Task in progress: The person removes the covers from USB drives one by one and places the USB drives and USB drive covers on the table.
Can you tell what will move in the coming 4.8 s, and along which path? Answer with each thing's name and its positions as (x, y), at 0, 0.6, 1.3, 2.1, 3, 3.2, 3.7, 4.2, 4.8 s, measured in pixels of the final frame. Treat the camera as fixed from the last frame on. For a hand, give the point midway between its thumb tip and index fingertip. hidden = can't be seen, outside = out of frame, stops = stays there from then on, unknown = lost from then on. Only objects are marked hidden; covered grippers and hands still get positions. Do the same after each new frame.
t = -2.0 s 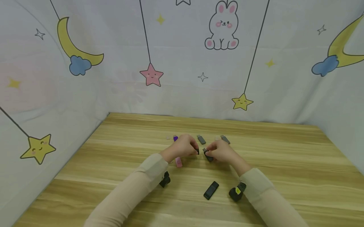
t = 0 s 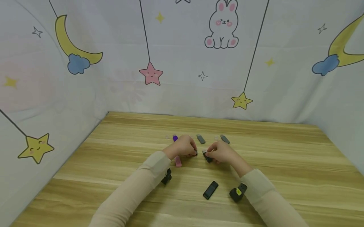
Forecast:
black USB drive: (210, 191) (210, 191) (210, 191) (210, 191) (210, 190) (211, 190) (211, 189) (209, 175) (209, 171)
black USB drive cover: (214, 183) (214, 183) (214, 183) (214, 183) (215, 184) (215, 185) (216, 184) (215, 170) (214, 165)
left hand: (193, 152) (194, 150) (199, 164) (203, 186) (204, 191) (205, 192) (205, 193) (204, 179) (205, 174)
right hand: (203, 152) (205, 149) (211, 162) (208, 181) (206, 186) (207, 187) (209, 187) (207, 171) (206, 168)

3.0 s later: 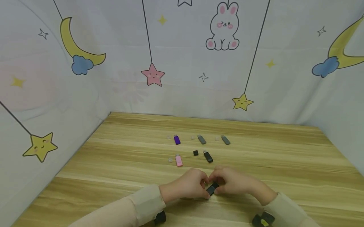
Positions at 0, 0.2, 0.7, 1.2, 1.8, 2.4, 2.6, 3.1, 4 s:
black USB drive: (211, 190) (211, 190) (211, 188) (210, 175) (210, 171) (210, 168) (210, 167) (211, 173) (210, 182)
black USB drive cover: (216, 184) (216, 184) (217, 183) (216, 170) (215, 164) (212, 160) (211, 160) (209, 164) (204, 176)
left hand: (205, 190) (205, 191) (205, 192) (205, 179) (206, 174) (207, 172) (207, 172) (203, 167) (205, 177)
right hand: (207, 185) (208, 187) (210, 186) (208, 171) (206, 168) (205, 167) (204, 166) (205, 169) (202, 180)

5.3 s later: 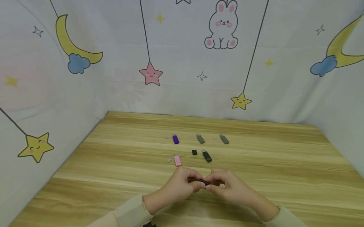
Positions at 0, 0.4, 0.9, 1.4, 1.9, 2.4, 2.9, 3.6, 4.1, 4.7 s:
black USB drive: (208, 184) (208, 184) (209, 184) (209, 181) (214, 174) (226, 161) (231, 151) (231, 147) (233, 150) (232, 155)
black USB drive cover: (202, 181) (202, 181) (202, 180) (202, 177) (203, 169) (209, 156) (214, 146) (218, 143) (222, 148) (223, 153)
left hand: (203, 183) (202, 182) (202, 182) (201, 178) (203, 170) (207, 156) (212, 146) (215, 143) (218, 148) (219, 152)
right hand: (200, 185) (200, 185) (200, 184) (200, 181) (206, 173) (217, 159) (222, 146) (224, 141) (226, 146) (226, 150)

